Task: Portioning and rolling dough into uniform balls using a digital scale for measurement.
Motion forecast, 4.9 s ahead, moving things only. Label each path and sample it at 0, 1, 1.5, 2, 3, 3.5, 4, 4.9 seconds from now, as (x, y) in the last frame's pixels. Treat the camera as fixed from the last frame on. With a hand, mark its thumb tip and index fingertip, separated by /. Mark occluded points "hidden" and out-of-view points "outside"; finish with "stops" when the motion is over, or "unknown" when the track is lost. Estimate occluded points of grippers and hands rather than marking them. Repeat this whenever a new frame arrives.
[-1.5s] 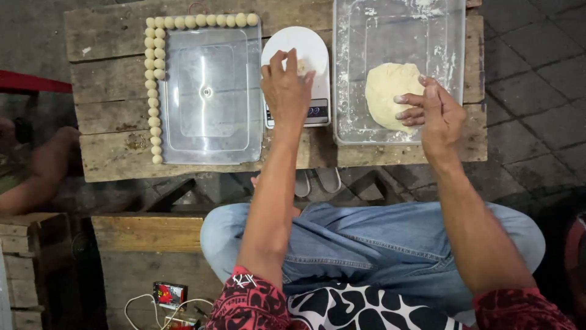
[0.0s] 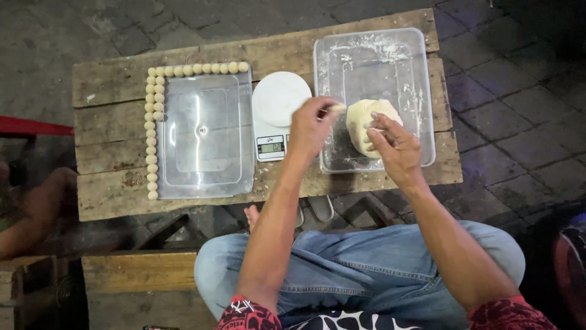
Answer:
small dough ball: (336, 109) (360, 116) (371, 118) (369, 127) hidden hidden hidden hidden
left hand: (338, 111)/(337, 103) (363, 119)/(355, 108) (365, 117)/(361, 113) (364, 117)/(364, 122) (367, 115)/(387, 115) (346, 123)/(377, 89) (390, 137)/(402, 137) (360, 115)/(387, 106)
right hand: (371, 131)/(374, 115) (361, 126)/(369, 110) (378, 120)/(381, 114) (375, 131)/(388, 104) (374, 149)/(377, 101) (345, 184)/(354, 127) (384, 143)/(394, 96) (365, 169)/(370, 116)

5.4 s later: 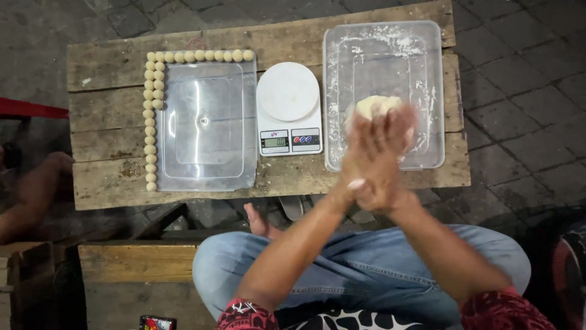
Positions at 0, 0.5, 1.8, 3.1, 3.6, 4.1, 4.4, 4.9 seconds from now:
small dough ball: hidden hidden hidden hidden (315, 93) (168, 95) (149, 117) (158, 110)
left hand: (359, 183)/(360, 118) (408, 139)/(412, 137) (359, 113)/(391, 94) (380, 126)/(395, 138) (326, 95)/(323, 82) (174, 96)/(167, 88) (155, 116)/(142, 108) (159, 114)/(149, 105)
right hand: (376, 162)/(390, 103) (390, 154)/(402, 94) (351, 175)/(358, 121) (379, 141)/(389, 85) (421, 127)/(424, 91) (415, 139)/(419, 124) (412, 134)/(416, 120) (414, 133)/(415, 120)

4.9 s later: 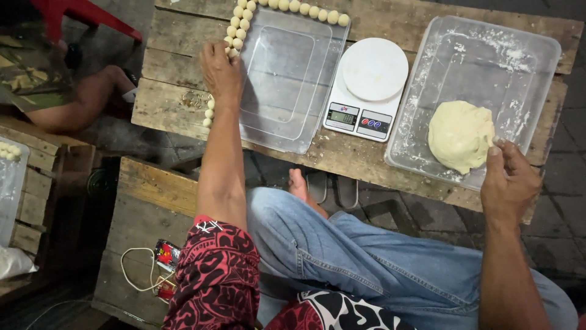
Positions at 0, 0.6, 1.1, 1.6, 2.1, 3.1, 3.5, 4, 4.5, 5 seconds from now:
large dough lump: (461, 136) (461, 136) (461, 136) (469, 135) (473, 130) (466, 131) (466, 131) (466, 131) (466, 131) (461, 129)
small dough portion: hidden hidden hidden hidden hidden (504, 147) (484, 143) (424, 93) (376, 80) (384, 77)
left hand: (232, 59)/(226, 46) (237, 58)/(225, 49) (376, 103)/(379, 78) (445, 198)/(446, 184) (449, 178)/(466, 163) (486, 169)/(496, 132) (508, 158)/(507, 128) (425, 100)/(423, 85) (381, 81)/(381, 65) (438, 187)/(442, 172)
right hand: (497, 154)/(503, 141) (493, 157)/(508, 145) (469, 163)/(495, 149) (471, 166)/(486, 153) (489, 159)/(498, 150) (514, 150)/(521, 146) (543, 153)/(523, 126) (489, 163)/(521, 137) (502, 158)/(509, 145) (441, 155)/(463, 131)

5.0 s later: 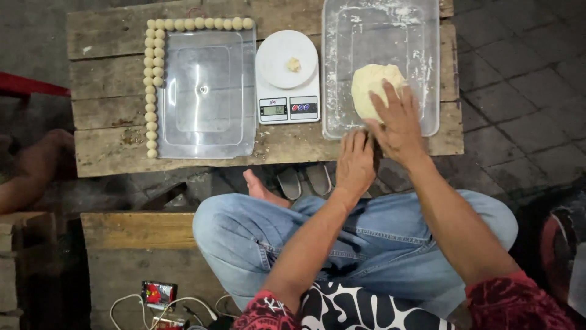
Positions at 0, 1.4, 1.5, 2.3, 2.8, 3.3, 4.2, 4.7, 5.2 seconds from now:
large dough lump: (379, 92) (371, 60) (374, 61) (411, 79) (411, 38) (407, 13) (391, 102) (394, 97) (383, 88)
left hand: (375, 147)/(372, 133) (370, 144)/(372, 135) (370, 144)/(372, 138) (372, 142)/(372, 138) (378, 140)/(376, 137) (377, 139)/(376, 135) (372, 145)/(371, 144) (374, 148)/(371, 146) (367, 147)/(373, 139)
right hand: (365, 118)/(373, 92) (360, 77)/(377, 38) (369, 78)/(383, 46) (374, 103)/(412, 63) (398, 33)/(422, 22) (371, 36)/outside (399, 81)/(398, 88) (368, 111)/(397, 73) (352, 94)/(391, 66)

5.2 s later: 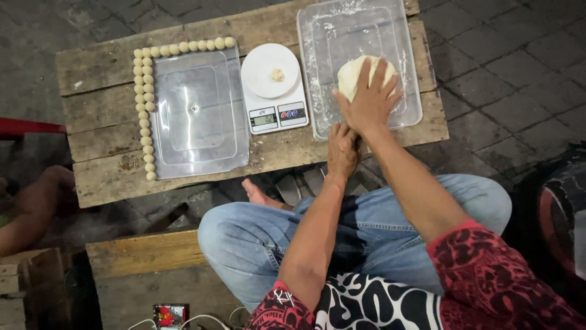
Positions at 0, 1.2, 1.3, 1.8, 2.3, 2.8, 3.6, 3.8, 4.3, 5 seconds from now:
tiny pinch of dough: hidden hidden hidden (395, 89) (368, 98) (367, 95) (365, 105) (344, 95) (281, 75) hidden
left hand: (358, 138)/(362, 130) (372, 133)/(371, 132) (372, 133)/(370, 132) (372, 133)/(371, 131) (363, 107)/(354, 97) (365, 104)/(364, 87) (363, 109)/(360, 104) (345, 96)/(341, 93) (278, 76)/(278, 72) (269, 71)/(262, 63)
right hand: (337, 91)/(370, 61) (388, 105)/(394, 97) (389, 104)/(394, 97) (393, 89)/(401, 84) (382, 84)/(373, 84) (368, 102)/(372, 94) (373, 94)/(375, 88) (380, 86)/(381, 83) (384, 94)/(388, 88) (392, 85)/(394, 79)

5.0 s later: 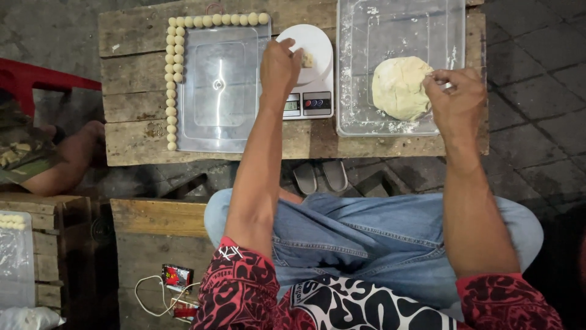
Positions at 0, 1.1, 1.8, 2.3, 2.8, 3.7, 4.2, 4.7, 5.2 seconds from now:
small dough portion: (307, 60) (359, 70) (367, 55) (372, 65) (381, 62) hidden hidden hidden hidden
left hand: (298, 53)/(292, 44) (358, 77)/(353, 66) (368, 73)/(363, 62) (366, 63)/(360, 63) (372, 67)/(371, 71) (388, 84)/(410, 96) (375, 79)/(403, 85) (347, 63)/(379, 57) (353, 62)/(377, 36)
right hand: (429, 84)/(433, 77) (364, 79)/(373, 67) (370, 69)/(373, 60) (375, 85)/(384, 66) (375, 78)/(385, 63) (389, 82)/(387, 36) (379, 112)/(391, 53) (350, 127)/(360, 69) (355, 140)/(362, 86)

